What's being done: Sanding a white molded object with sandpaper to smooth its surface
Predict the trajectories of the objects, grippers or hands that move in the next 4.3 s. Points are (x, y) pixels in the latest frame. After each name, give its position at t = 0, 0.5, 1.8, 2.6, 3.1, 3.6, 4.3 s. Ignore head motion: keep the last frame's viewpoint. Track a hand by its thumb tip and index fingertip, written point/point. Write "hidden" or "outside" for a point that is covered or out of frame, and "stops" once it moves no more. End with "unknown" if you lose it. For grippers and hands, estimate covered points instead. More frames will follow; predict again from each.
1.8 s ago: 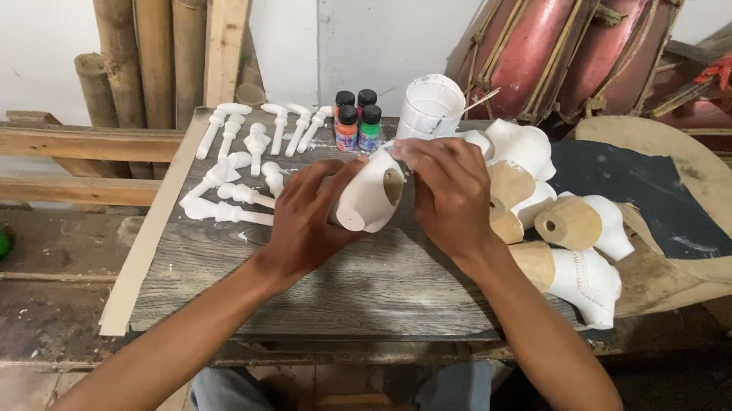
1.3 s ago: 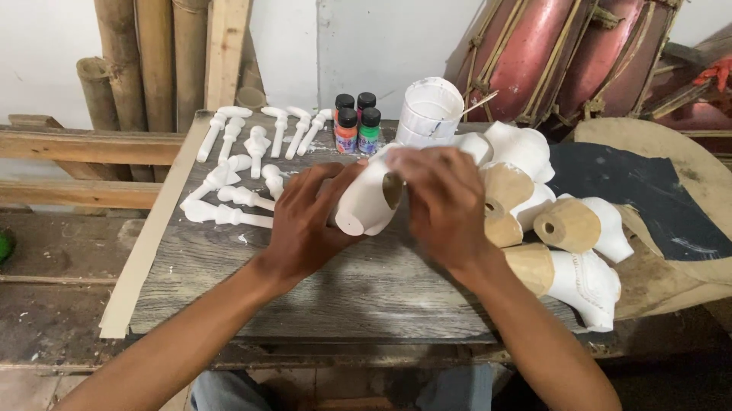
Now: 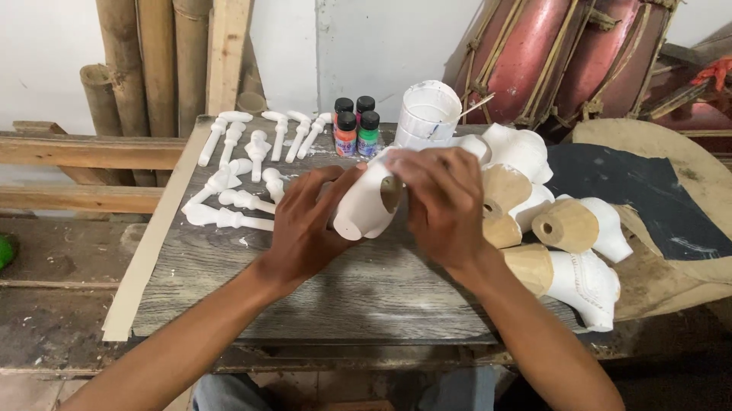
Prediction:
small gray sandpaper piece: (389, 158) (389, 165) (386, 156) (356, 201) (375, 179) (389, 160) (367, 183)
right hand: (404, 175)/(389, 170) (403, 177)/(389, 177) (406, 166)/(385, 163) (378, 225)/(355, 223) (391, 190)/(372, 192) (409, 172)/(392, 167) (383, 197)/(363, 199)

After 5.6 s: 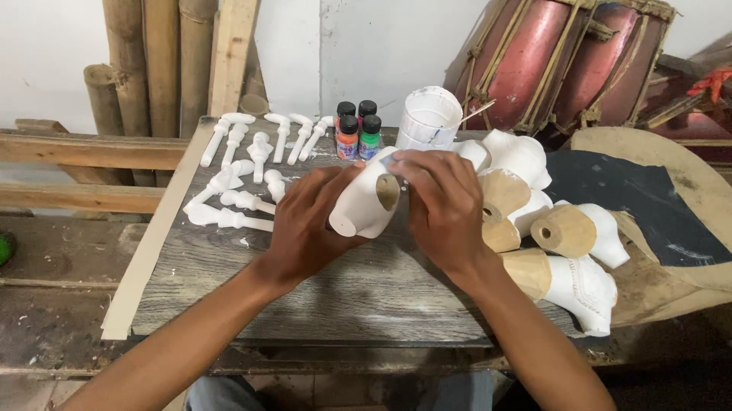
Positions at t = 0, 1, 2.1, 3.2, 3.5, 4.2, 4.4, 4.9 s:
small gray sandpaper piece: (390, 162) (404, 161) (369, 207) (362, 198) (395, 163) (379, 190) (387, 180) (369, 196)
left hand: (377, 223)/(359, 166) (377, 211)/(348, 162) (347, 205)/(362, 164) (342, 203)/(366, 170) stops
right hand: (411, 173)/(390, 168) (421, 160)/(409, 152) (382, 212)/(366, 216) (377, 207)/(362, 211) (419, 163)/(396, 169) (384, 197)/(373, 206) (401, 186)/(384, 190) (393, 201)/(370, 209)

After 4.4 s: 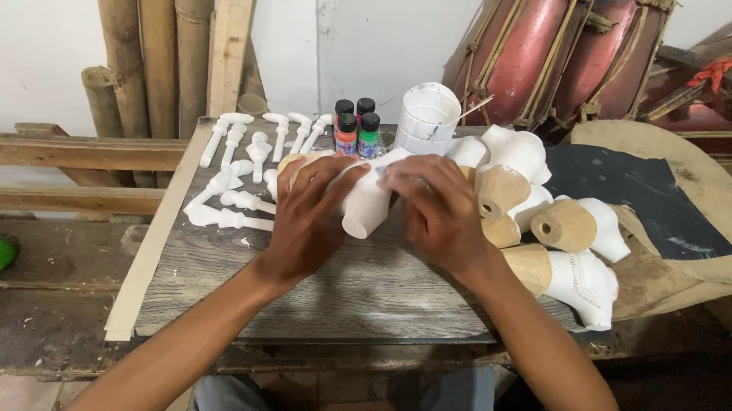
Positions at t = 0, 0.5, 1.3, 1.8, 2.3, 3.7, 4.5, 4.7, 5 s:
small gray sandpaper piece: (385, 178) (367, 194) (382, 169) (378, 178) (363, 193) (363, 189) (369, 185) (370, 188) (359, 203)
right hand: (400, 183)/(383, 187) (392, 199)/(368, 207) (403, 172)/(388, 178) (405, 176)/(383, 188) (378, 200)/(364, 210) (381, 202)/(362, 206) (385, 190)/(376, 196) (389, 193)/(378, 199) (378, 214)/(360, 216)

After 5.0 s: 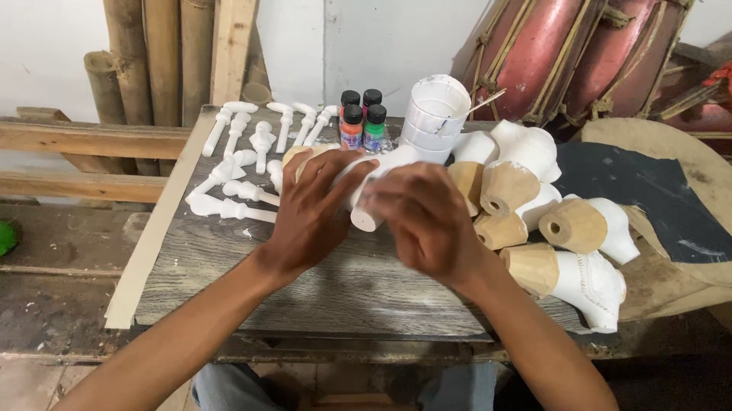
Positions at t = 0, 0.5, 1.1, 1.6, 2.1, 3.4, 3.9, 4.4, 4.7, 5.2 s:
white puppet torso: (368, 183) (368, 183) (360, 171) (351, 160) (340, 170) (354, 185) stops
small gray sandpaper piece: (365, 196) (373, 185) (427, 140) (404, 161) (395, 167) (402, 149) (379, 168) (363, 181) (382, 160) (395, 148)
left hand: (346, 194)/(374, 165) (351, 191)/(374, 165) (371, 209)/(333, 165) (369, 207)/(322, 185) (377, 205)/(329, 204) (380, 218)/(339, 159) (374, 215)/(348, 165) (378, 208)/(351, 162) (372, 205)/(347, 160) (377, 205)/(343, 158)
right hand: (385, 208)/(365, 210) (390, 191)/(371, 196) (445, 144)/(427, 138) (410, 163)/(412, 148) (394, 173)/(397, 171) (415, 155)/(403, 160) (389, 183)/(377, 184) (380, 191)/(367, 201) (405, 168)/(385, 173) (415, 161)/(393, 161)

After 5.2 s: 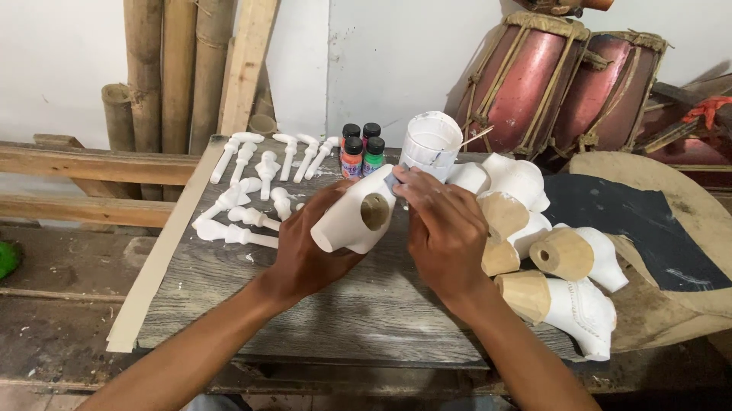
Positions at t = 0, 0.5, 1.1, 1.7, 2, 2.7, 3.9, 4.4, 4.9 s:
small gray sandpaper piece: (393, 180) (392, 182) (391, 180) (385, 188) (361, 215) (376, 199) (356, 223) (363, 216) (357, 229)
left hand: (376, 232)/(345, 189) (379, 236)/(352, 190) (378, 234)/(353, 194) (375, 237)/(361, 196) (372, 229)/(361, 191) (373, 229)/(364, 190) (371, 225)/(364, 191) (371, 226)/(365, 191) (367, 226)/(357, 190)
right hand: (411, 192)/(391, 192) (408, 196)/(386, 195) (412, 192)/(390, 194) (409, 194)/(390, 197) (380, 227)/(360, 229) (398, 210)/(380, 211) (376, 235)/(355, 239) (380, 229)/(364, 230) (366, 243)/(359, 247)

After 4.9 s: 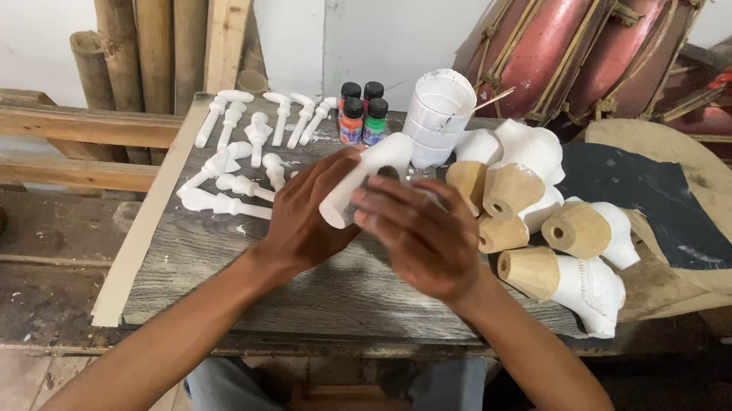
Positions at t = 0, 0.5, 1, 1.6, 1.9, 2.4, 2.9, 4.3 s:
small gray sandpaper piece: (357, 203) (379, 173) (376, 177) (364, 190) (360, 197) (367, 186) (378, 169) (376, 174)
right hand: (367, 220)/(359, 224) (396, 192)/(377, 189) (399, 194)/(377, 194) (376, 209)/(361, 208) (375, 213)/(355, 216) (387, 209)/(365, 205) (401, 182)/(380, 187) (403, 184)/(371, 191)

